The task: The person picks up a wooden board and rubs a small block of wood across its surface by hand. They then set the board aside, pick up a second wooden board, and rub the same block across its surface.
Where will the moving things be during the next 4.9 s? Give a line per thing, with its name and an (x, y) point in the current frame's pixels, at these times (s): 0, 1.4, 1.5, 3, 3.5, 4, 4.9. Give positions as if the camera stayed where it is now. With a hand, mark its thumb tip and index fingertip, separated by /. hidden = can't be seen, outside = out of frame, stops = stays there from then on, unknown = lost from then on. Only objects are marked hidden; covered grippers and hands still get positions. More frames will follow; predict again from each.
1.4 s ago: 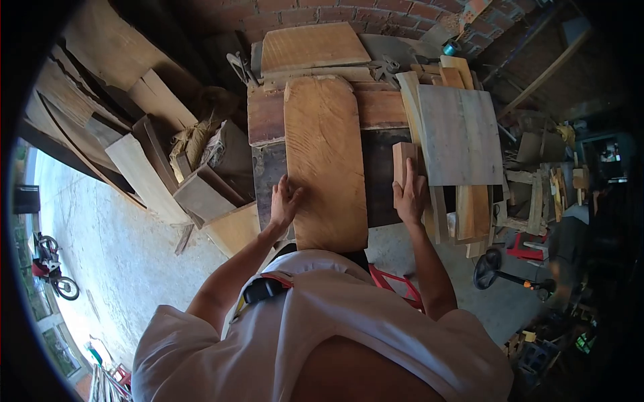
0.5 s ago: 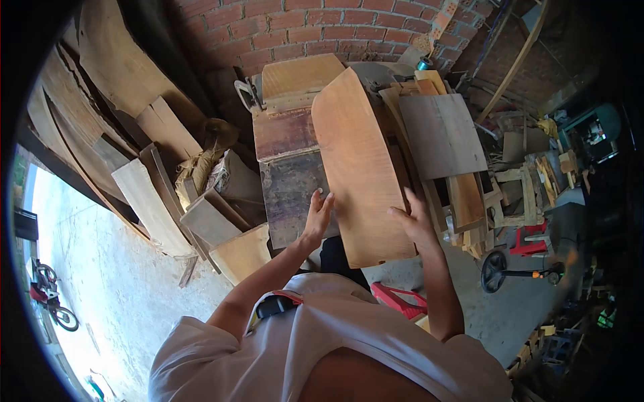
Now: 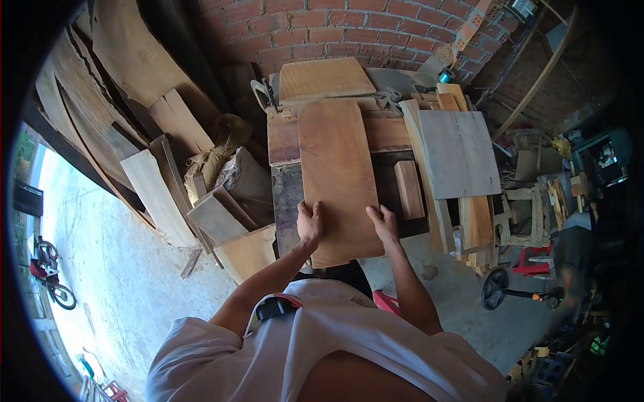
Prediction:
small wooden block: (409, 189) (350, 137) (348, 107) (329, 169) (331, 147) (346, 99) (355, 101)
left hand: (317, 203)/(305, 202) (349, 142)/(333, 123) (347, 111)/(333, 97) (327, 178)/(311, 159) (328, 159)/(311, 141) (344, 107)/(332, 92) (354, 107)/(341, 91)
right hand: (368, 209)/(370, 205) (349, 156)/(353, 130) (346, 126)/(351, 102) (331, 191)/(327, 159) (331, 169)/(330, 142) (342, 120)/(346, 97) (351, 120)/(355, 95)

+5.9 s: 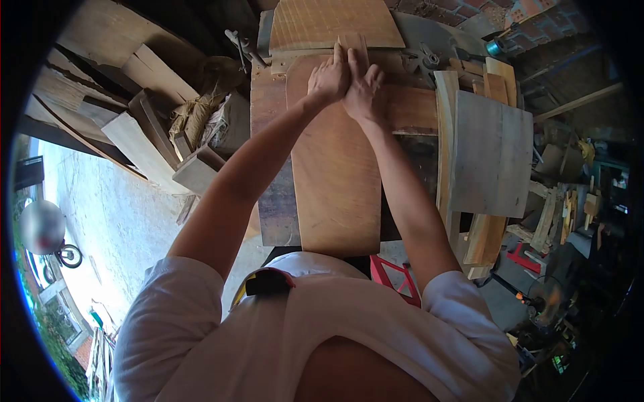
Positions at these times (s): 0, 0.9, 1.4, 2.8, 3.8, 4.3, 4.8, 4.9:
small wooden block: (354, 57) (311, 75) (299, 117) (355, 162) (363, 190) (368, 52) (347, 151) (354, 98)
left hand: (349, 70)/(333, 46) (308, 87)/(289, 68) (296, 135)/(276, 112) (350, 179)/(336, 144) (357, 206)/(346, 172) (364, 60)/(348, 43) (343, 170)/(324, 138) (347, 118)/(330, 87)
right hand: (348, 87)/(355, 56) (308, 102)/(306, 70) (306, 146)/(293, 113) (351, 189)/(353, 157) (358, 211)/(360, 183) (359, 79)/(366, 51) (347, 180)/(343, 147) (351, 128)/(350, 94)

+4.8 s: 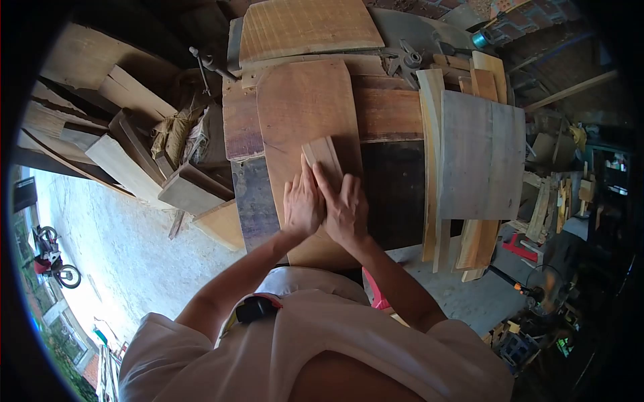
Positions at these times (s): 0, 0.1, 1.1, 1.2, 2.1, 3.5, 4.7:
small wooden block: (325, 167) (328, 109) (340, 45) (338, 45) (279, 64) (353, 139) (410, 218)
left hand: (323, 187)/(300, 154) (323, 131)/(302, 99) (330, 54)/(319, 41) (330, 53)/(317, 40) (272, 78)/(260, 61) (344, 168)/(327, 131) (288, 223)/(275, 205)
right hand: (327, 198)/(319, 165) (327, 142)/(323, 107) (328, 71)/(333, 38) (329, 71)/(332, 38) (278, 92)/(265, 64) (344, 171)/(341, 136) (354, 235)/(370, 217)

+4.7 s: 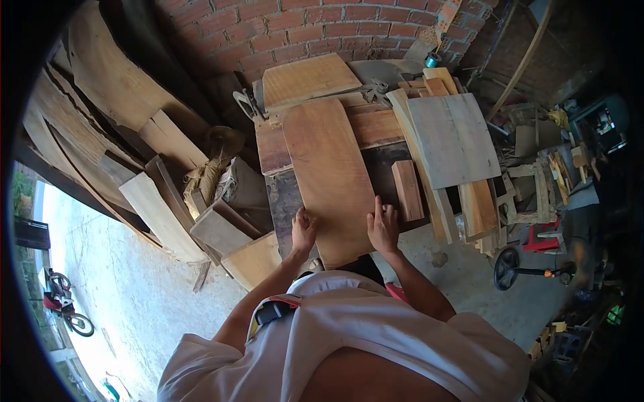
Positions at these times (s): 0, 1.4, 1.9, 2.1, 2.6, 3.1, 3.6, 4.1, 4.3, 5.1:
long brown wooden board with rounded end: (330, 179) (329, 194) (323, 190) (322, 194) (326, 198) (354, 165) (431, 145) (442, 140) stops
square grey wooden board: (453, 139) (453, 139) (453, 139) (453, 139) (453, 139) (453, 141) (539, 158) (483, 168) (379, 189) (321, 165)
left hand: (314, 218)/(302, 208) (321, 236)/(300, 226) (314, 231)/(294, 219) (310, 227)/(302, 218) (321, 227)/(325, 221) (365, 205)/(359, 197) (441, 156)/(435, 156) (404, 157)/(411, 164) (334, 204)/(340, 202) (299, 197)/(276, 182)
right hand: (370, 215)/(378, 195) (368, 250)/(383, 236) (363, 239)/(376, 229) (363, 238)/(375, 233) (390, 224)/(394, 227) (485, 144)/(485, 149) (563, 181)/(559, 181) (524, 202)/(515, 199) (427, 201)/(421, 201) (374, 190)/(381, 171)

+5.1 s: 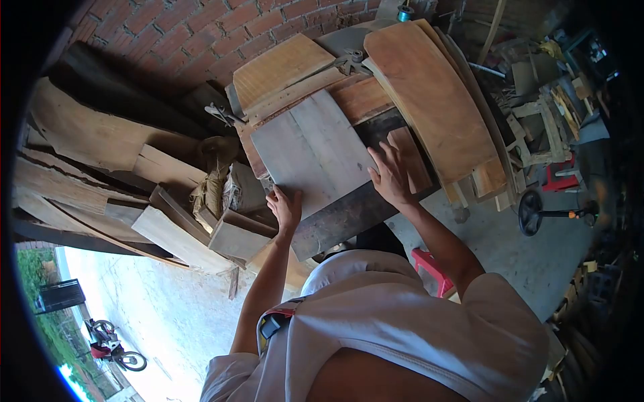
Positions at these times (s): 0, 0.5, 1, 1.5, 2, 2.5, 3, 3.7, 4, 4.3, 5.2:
square grey wooden board: (313, 154) (314, 153) (312, 157) (315, 154) (308, 152) (308, 152) (311, 153) (329, 196) (336, 205) (328, 200) (331, 198)
small wooden block: (410, 159) (408, 155) (407, 158) (405, 154) (349, 160) (330, 170) (384, 131) (385, 137) stops
left hand: (299, 193)/(272, 184) (299, 193)/(271, 184) (296, 198)/(278, 188) (297, 211)/(277, 198) (335, 189)/(316, 168) (333, 186)/(308, 162) (290, 198)/(272, 186) (310, 228)/(289, 226) (315, 238)/(290, 229) (313, 232)/(288, 223) (309, 245)/(288, 227)
right hand: (372, 169)/(374, 148) (400, 171)/(407, 141) (476, 304)/(483, 305) (403, 169)/(405, 143) (348, 180)/(346, 146) (335, 194)/(327, 163) (376, 149)/(382, 122) (361, 188)/(375, 169) (365, 203)/(384, 184) (360, 200)/(375, 177) (481, 304)/(493, 302)

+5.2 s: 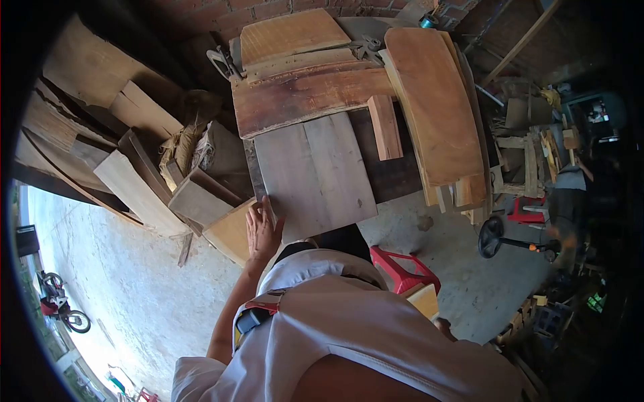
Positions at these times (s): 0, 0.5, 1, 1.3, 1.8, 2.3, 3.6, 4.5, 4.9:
small wooden block: (384, 127) (384, 127) (384, 124) (369, 156) (339, 160) (337, 208) (288, 215) (302, 150) (335, 202)
left hand: (283, 219)/(265, 195) (311, 242)/(312, 211) (313, 234)/(313, 205) (328, 223)/(318, 195) (343, 170)/(318, 149) (336, 215)/(313, 195) (287, 220)/(266, 205) (302, 160)/(282, 142) (335, 208)/(310, 186)
right hand: (437, 310)/(449, 310) (383, 170)/(395, 146) (375, 136)/(390, 108) (362, 176)/(377, 144) (337, 184)/(342, 149) (335, 225)/(335, 197) (292, 238)/(283, 207) (302, 178)/(301, 148) (331, 221)/(333, 191)

